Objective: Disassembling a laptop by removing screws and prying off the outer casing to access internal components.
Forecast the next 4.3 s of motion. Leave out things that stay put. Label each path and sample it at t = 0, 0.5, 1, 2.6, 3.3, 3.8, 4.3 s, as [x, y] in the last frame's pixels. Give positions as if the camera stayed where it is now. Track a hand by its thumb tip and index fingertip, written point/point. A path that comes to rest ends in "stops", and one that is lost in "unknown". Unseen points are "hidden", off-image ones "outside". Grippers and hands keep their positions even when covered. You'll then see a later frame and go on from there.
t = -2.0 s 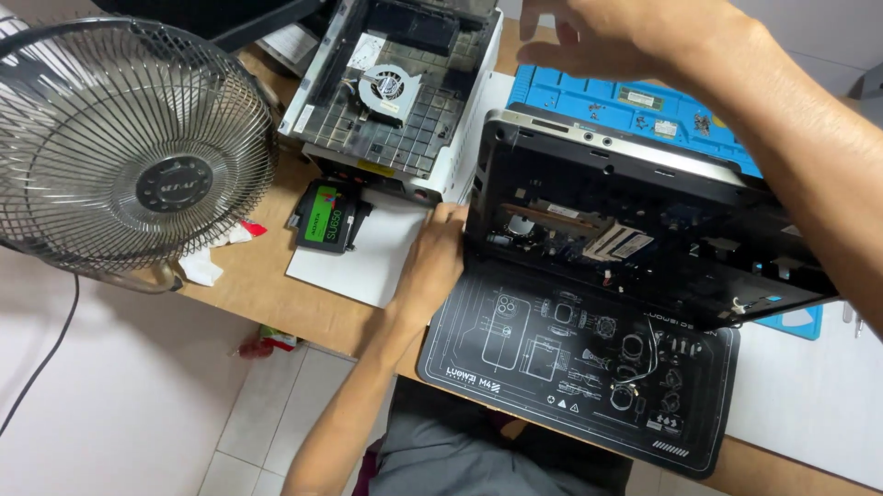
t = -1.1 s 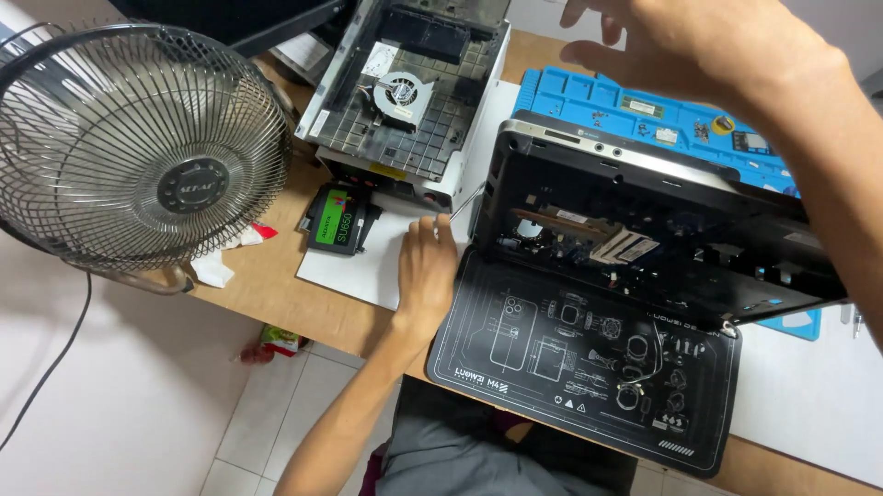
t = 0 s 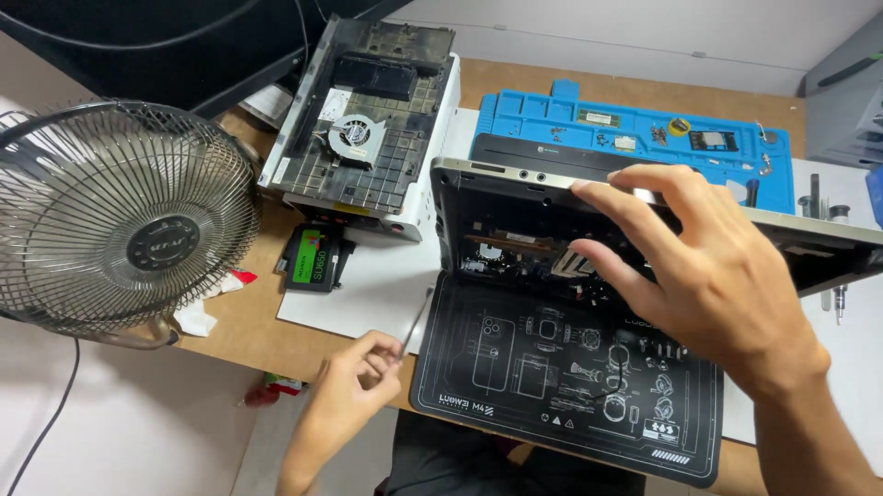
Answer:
open HP laptop: [600, 248] [600, 248] [600, 248] [594, 210] [574, 210] [537, 162] [553, 162]
metal pry tool: [414, 327] [631, 389] outside outside [831, 222] [823, 196] [816, 171]
left hand: [393, 377]/[402, 364] [614, 435]/[624, 410] [699, 296]/[699, 281] [719, 185]/[733, 147] [505, 130]/[479, 104] [471, 18]/[435, 59] [472, 16]/[439, 51]
right hand: [578, 244]/[588, 186] [603, 354]/[639, 348] [847, 362]/[852, 364] outside [828, 238]/[796, 261] unknown

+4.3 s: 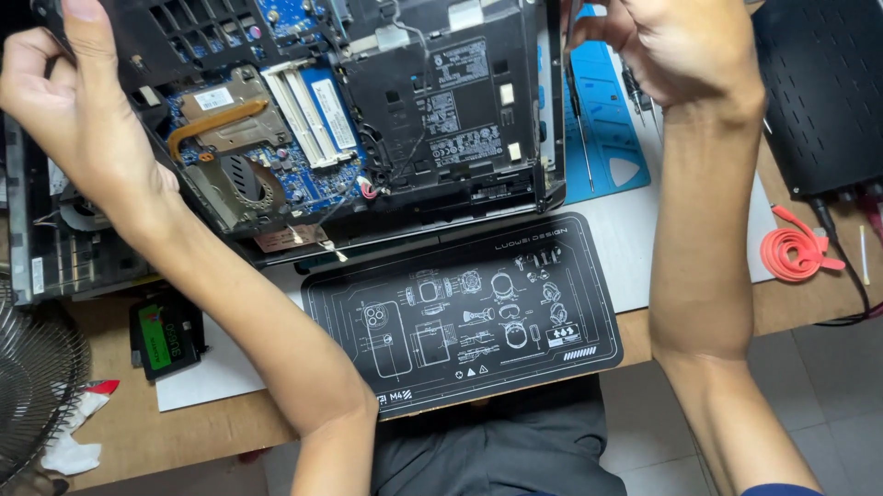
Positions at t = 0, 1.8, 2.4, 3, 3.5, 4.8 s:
open HP laptop: [352, 117] [423, 112] [396, 122] [389, 142] [385, 136] [375, 133]
metal pry tool: [568, 25] [648, 13] [636, 14] [610, 12] [688, 10] outside
right hand: [615, 23]/outside outside outside/[614, 30] [601, 32]/[597, 65] outside/[644, 15] outside

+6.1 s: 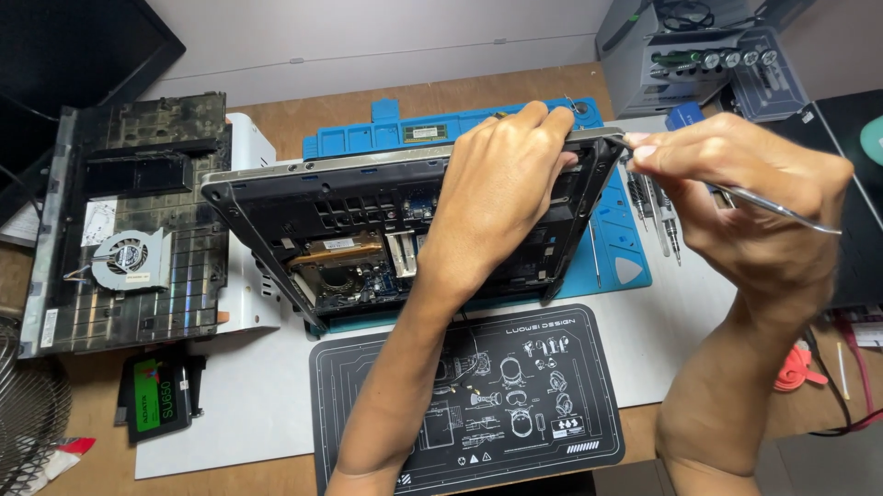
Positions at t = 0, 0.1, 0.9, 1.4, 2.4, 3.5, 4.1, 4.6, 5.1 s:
open HP laptop: [421, 227] [422, 229] [419, 232] [420, 235] [395, 244] [386, 243] [382, 250] [382, 247] [412, 242]
metal pry tool: [738, 192] [739, 192] [742, 88] [712, 132] [477, 181] [350, 112] [429, 82] [475, 65] [476, 112]
left hand: [574, 152]/[549, 151] [575, 153]/[548, 152] [576, 163]/[555, 154] [409, 160]/[410, 156] [256, 154]/[255, 190] [269, 155]/[250, 190] [283, 185]/[303, 161] [280, 184]/[302, 162] [321, 184]/[333, 169]
right hand: [631, 159]/[637, 166] [635, 151]/[640, 164] [661, 93]/[682, 105] [683, 116]/[690, 125] [398, 174]/[403, 169] [335, 108]/[335, 102] unknown

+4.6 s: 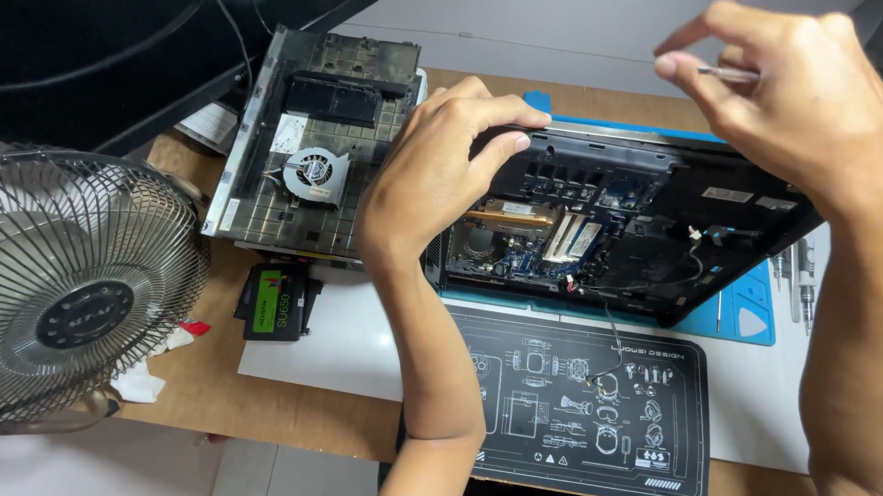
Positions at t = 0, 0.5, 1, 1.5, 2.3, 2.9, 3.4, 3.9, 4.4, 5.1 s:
open HP laptop: [600, 223] [603, 226] [603, 227] [601, 271] [570, 354] [566, 345] [582, 258] [580, 235] stops
metal pry tool: [731, 74] [721, 120] [708, 118] [729, 224] [659, 224] [699, 226] [739, 170] hidden hidden [764, 258]
silver palm rest cover with touchpad: hidden hidden hidden hidden [578, 421] [574, 414] [577, 317] [575, 296] stops
left hand: [524, 138]/[547, 124] [564, 148]/[575, 137] [609, 180]/[623, 148] [603, 273]/[631, 247] [530, 495]/[559, 477] outside/[556, 457] [527, 388]/[555, 335] [532, 386]/[557, 330] [548, 389]/[559, 336] [551, 389]/[560, 339]
right hand: [664, 60]/[672, 58] [660, 123]/[736, 158] [656, 127]/[722, 167] [686, 224]/[705, 251] [665, 222]/[661, 162] [677, 224]/[687, 222] [721, 153]/[712, 152] [747, 123]/[766, 149] [774, 105]/[729, 160] [756, 270]/[768, 259]

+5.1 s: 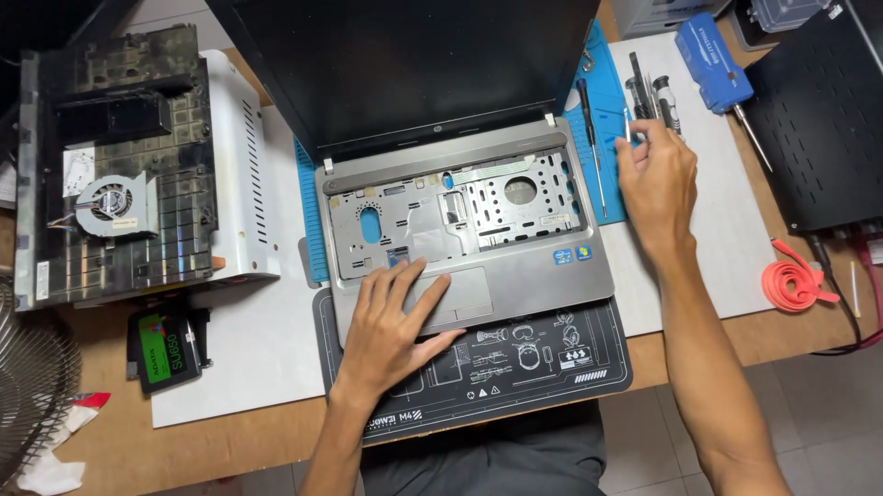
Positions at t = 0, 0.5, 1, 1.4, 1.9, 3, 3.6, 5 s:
metal pry tool: [628, 130] [613, 145] stops
left hand: [459, 329]/[449, 279] [458, 327]/[448, 279] [457, 328]/[446, 281] [458, 327]/[445, 281] [461, 329]/[439, 279] [436, 339]/[369, 283] [421, 341]/[338, 293] [407, 339]/[336, 314]
right hand: [623, 144]/[631, 129] [570, 156]/[581, 141] [567, 171]/[581, 159] [574, 168]/[585, 158] [575, 176]/[577, 157] [584, 190]/[578, 160] [590, 190]/[583, 153] [596, 189]/[576, 143]

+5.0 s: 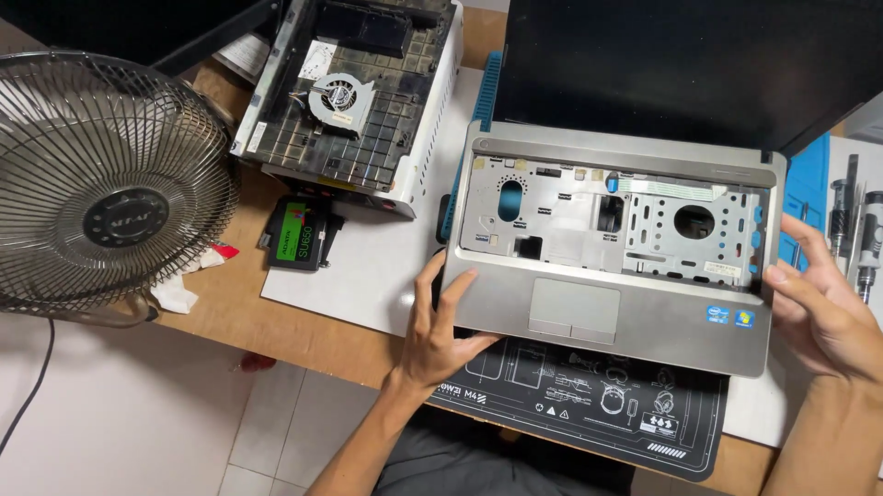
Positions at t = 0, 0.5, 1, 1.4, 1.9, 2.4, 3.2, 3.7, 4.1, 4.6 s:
silver palm rest cover with touchpad: [611, 245] [611, 244] [599, 298] [511, 313] [411, 266] [354, 100] [320, 61] [341, 55] [341, 67] [359, 70]
left hand: [509, 326]/[468, 273] [510, 329]/[466, 280] [417, 318]/[422, 297] [325, 330]/[323, 309] [228, 233]/[230, 192] [203, 269]/[244, 219] [234, 200]/[205, 161] [238, 173]/[199, 138] [227, 180]/[185, 156] [271, 218]/[189, 211]
right hand: [771, 271]/[764, 217] [773, 273]/[771, 220] [852, 267]/[778, 326] [714, 277]/[702, 304] [618, 324]/[574, 259] [498, 225]/[490, 171] [430, 173]/[433, 143] [424, 170]/[426, 152] [412, 182]/[414, 172] [526, 241]/[513, 233]

